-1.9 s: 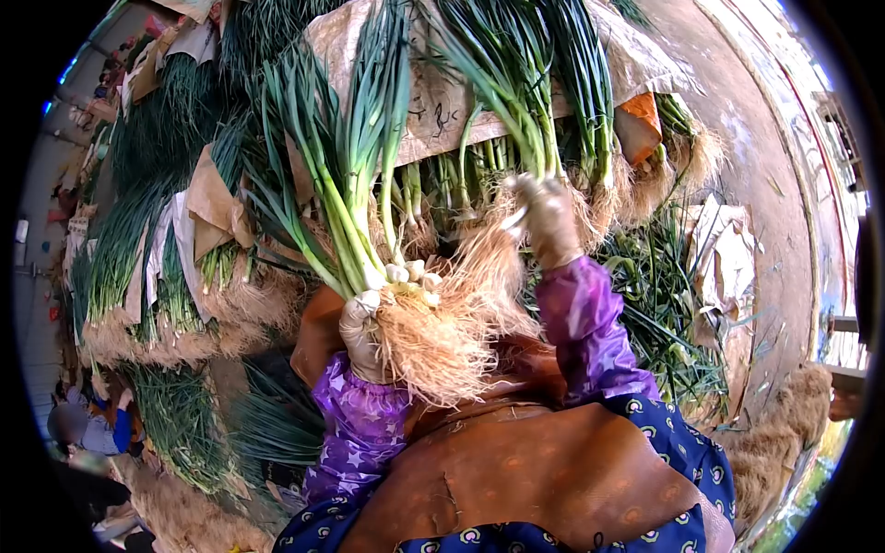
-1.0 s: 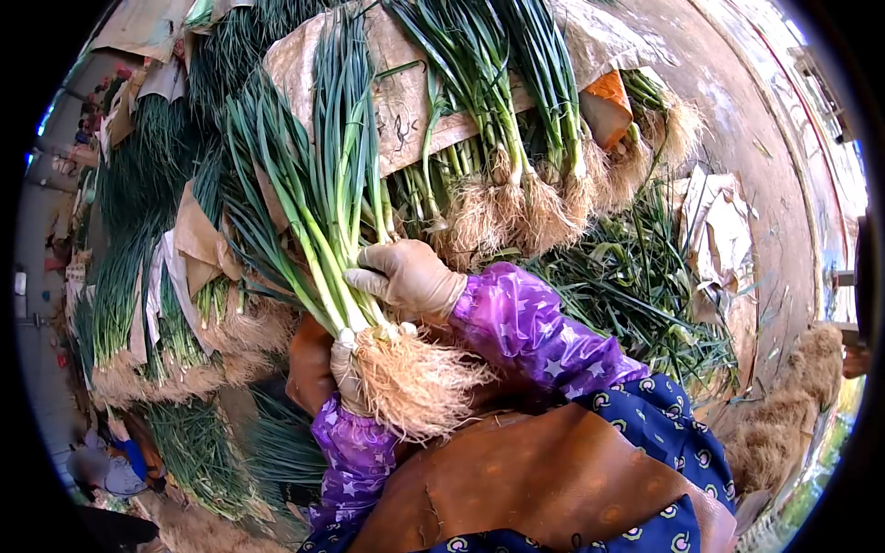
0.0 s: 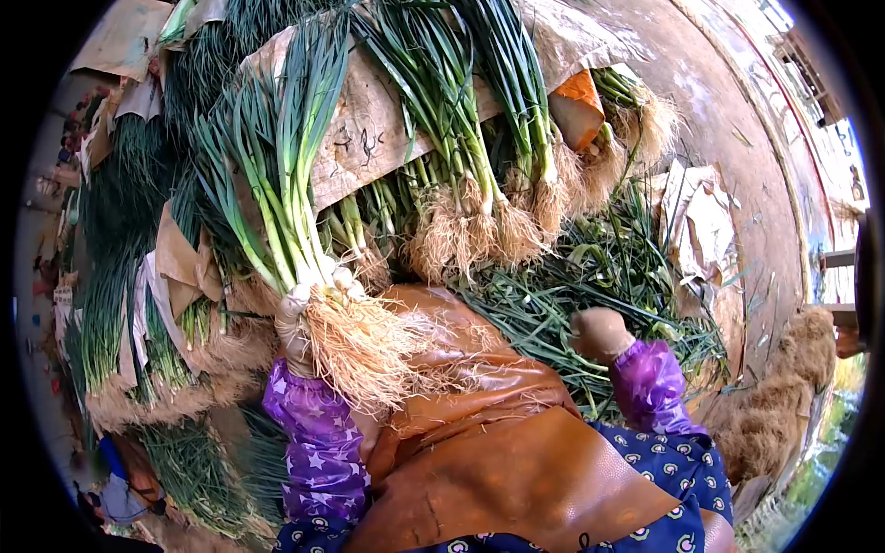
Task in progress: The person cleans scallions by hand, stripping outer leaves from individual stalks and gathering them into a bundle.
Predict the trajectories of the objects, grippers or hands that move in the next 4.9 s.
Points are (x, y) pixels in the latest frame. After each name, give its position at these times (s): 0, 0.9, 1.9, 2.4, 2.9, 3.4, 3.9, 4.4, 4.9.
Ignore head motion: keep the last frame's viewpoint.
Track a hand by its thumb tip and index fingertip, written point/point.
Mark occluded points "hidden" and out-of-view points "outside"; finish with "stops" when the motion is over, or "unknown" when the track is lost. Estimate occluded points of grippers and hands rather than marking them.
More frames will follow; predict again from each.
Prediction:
large bundle of scallions: (290, 228) (332, 269) (307, 277) (353, 267) (360, 240) (331, 244) (322, 240) (337, 247) (266, 269)
left hand: (296, 302)/(326, 264) (354, 346)/(388, 282) (330, 354)/(375, 303) (397, 343)/(410, 320) (416, 341)/(431, 319) (393, 336)/(406, 315) (350, 296)/(372, 280) (361, 332)/(398, 291) (302, 364)/(333, 314)
right hand: (574, 337)/(576, 334) (395, 207)/(401, 221) (497, 205)/(485, 229) (423, 243)/(420, 260) (436, 244)/(441, 249) (425, 236)/(433, 231) (524, 294)/(535, 325) (407, 271)/(411, 230) (446, 135)/(457, 132)

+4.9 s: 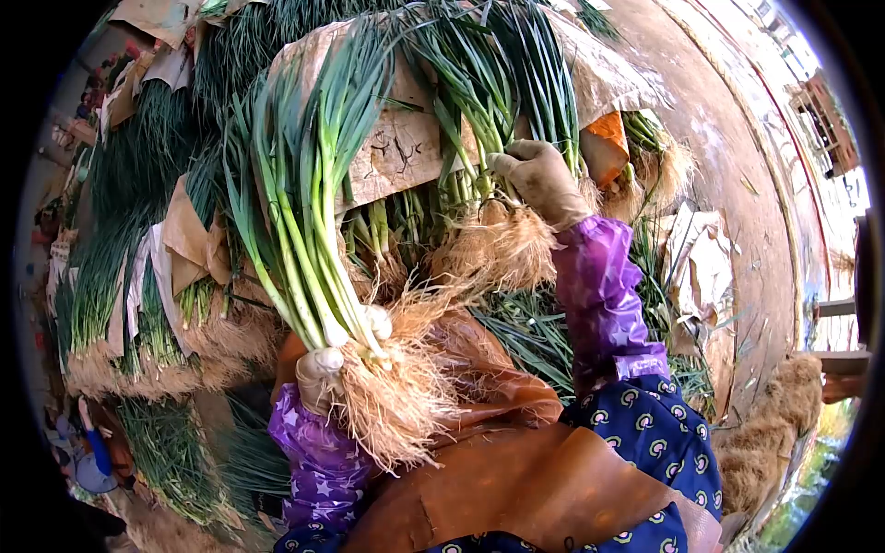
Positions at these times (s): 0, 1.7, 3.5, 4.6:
large bundle of scallions: (310, 256) (347, 249) (323, 281) (367, 267)
left hand: (336, 355)/(371, 310) (389, 345)/(404, 325) (319, 351)/(345, 296) (386, 369)/(413, 320)
right hand: (492, 156)/(500, 154) (421, 296)/(432, 308) (559, 379)/(562, 360) (443, 288)/(443, 288)

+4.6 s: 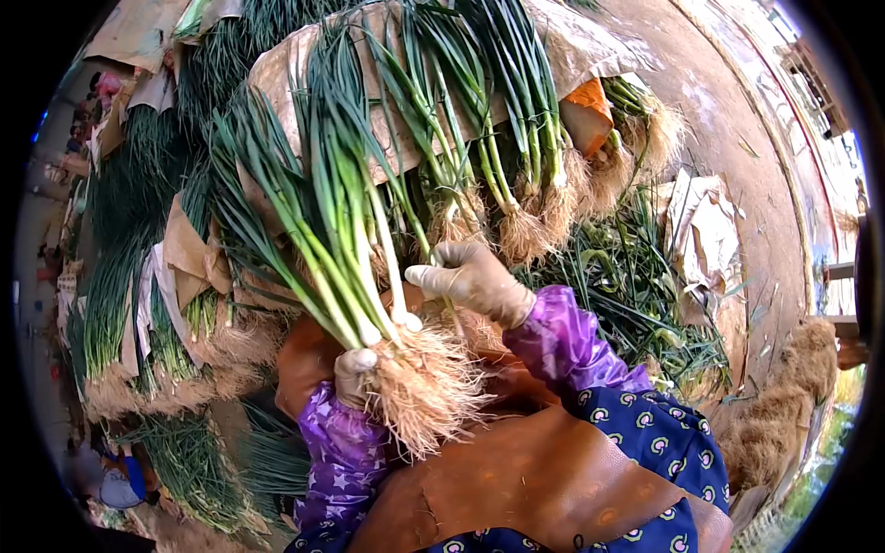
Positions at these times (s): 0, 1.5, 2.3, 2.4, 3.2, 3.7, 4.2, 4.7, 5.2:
large bundle of scallions: (343, 260) (334, 247) (333, 268) (334, 269) (324, 267) (322, 276) (305, 278) (291, 263) (292, 256)
left hand: (368, 359)/(395, 309) (345, 325)/(372, 280) (365, 339)/(383, 310) (370, 347)/(402, 312) (349, 356)/(389, 306) (333, 353)/(349, 319) (313, 341)/(329, 306) (327, 349)/(346, 310) (305, 326)/(344, 298)
right hand: (419, 273)/(422, 274) (494, 364)/(507, 372) (453, 322)/(452, 294) (439, 279)/(443, 229) (411, 246)/(429, 254) (411, 222)/(413, 228) (470, 317)/(473, 331) (426, 335)/(429, 341) (434, 189)/(446, 185)

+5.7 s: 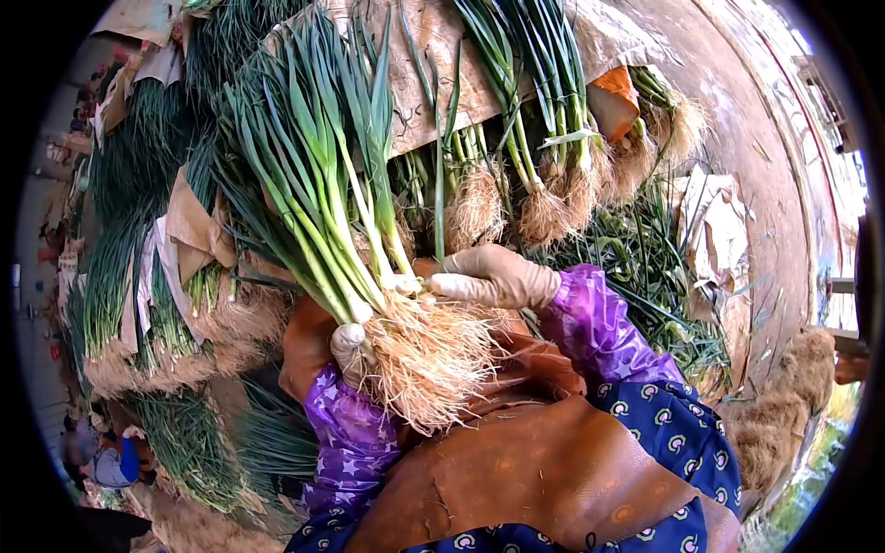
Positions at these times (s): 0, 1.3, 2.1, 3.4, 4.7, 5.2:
large bundle of scallions: (335, 235) (350, 241) (345, 241) (451, 307) (488, 103) (513, 98)
left hand: (321, 304)/(363, 269) (365, 338)/(393, 284) (375, 332)/(400, 298) (442, 300)/(498, 256) (447, 57)/(449, 57) (480, 41)/(496, 40)
right hand: (441, 286)/(436, 279) (403, 263)/(411, 262) (466, 264)/(456, 239) (560, 373)/(519, 350) (694, 323)/(673, 352) (612, 316)/(610, 240)

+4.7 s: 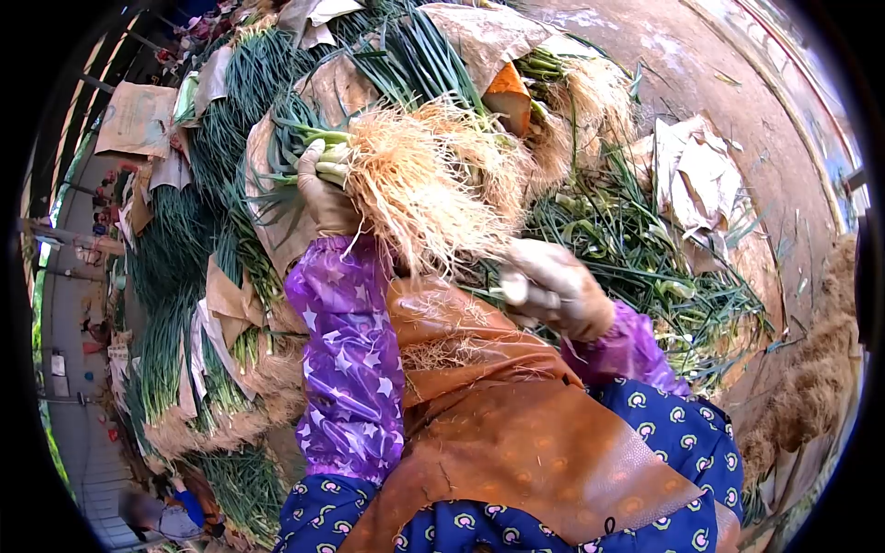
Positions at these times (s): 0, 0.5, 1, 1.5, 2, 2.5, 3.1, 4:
large bundle of scallions: (357, 159) (366, 150) (345, 153) (318, 184) (275, 291) (257, 350) (261, 400) (376, 480)
left hand: (317, 144)/(321, 142) (326, 127)/(337, 120) (344, 121)/(360, 113) (303, 157)/(319, 146) (252, 326)/(284, 284) (239, 380)/(269, 332) (237, 428)/(249, 386) (392, 466)/(399, 462)
right hand: (523, 251)/(519, 286) (439, 269)/(445, 216) (609, 277)/(611, 236) (541, 294)/(539, 319) (413, 305)/(418, 305) (296, 269)/(302, 286) (333, 277)/(336, 282) (375, 268)/(380, 267)

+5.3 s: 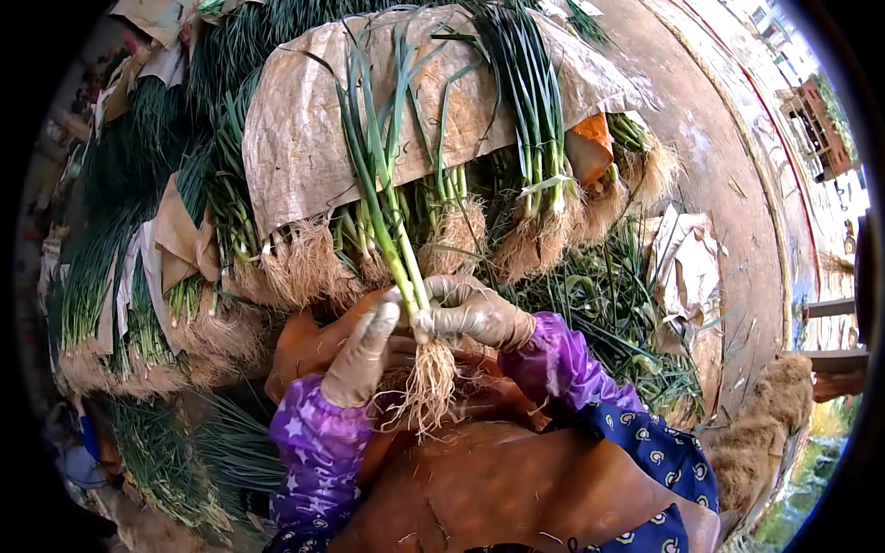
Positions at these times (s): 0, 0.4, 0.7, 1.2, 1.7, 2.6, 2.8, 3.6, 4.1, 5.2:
small bunch of scallions: (396, 242) (394, 265) (382, 264) (381, 250) (404, 257) (376, 233) (360, 227) (381, 239) (326, 221) (357, 271)
few scallion stalks: (532, 159) (532, 159) (532, 159) (532, 159) (532, 159) (532, 159) (532, 159) (532, 159) (517, 148) (381, 263)
long green scallion leaves: hidden hidden hidden (363, 251) (360, 244) (355, 230) (434, 300) hidden hidden hidden
left hand: (380, 307)/(402, 300) (432, 337)/(432, 321) (400, 326)/(408, 316) (398, 306)/(410, 300) (421, 328)/(411, 327) (341, 285)/(380, 284) (335, 265)/(381, 277) (377, 288)/(421, 326) (373, 285)/(390, 271) (407, 324)/(423, 310)
right hand: (421, 317)/(409, 310) (396, 218)/(401, 222) (411, 247)/(404, 243) (411, 305)/(406, 265) (388, 219)/(402, 214) (389, 262)/(385, 276) (484, 330)/(488, 357) (390, 305)/(404, 315) (510, 174)/(527, 181) (457, 211)/(479, 187)

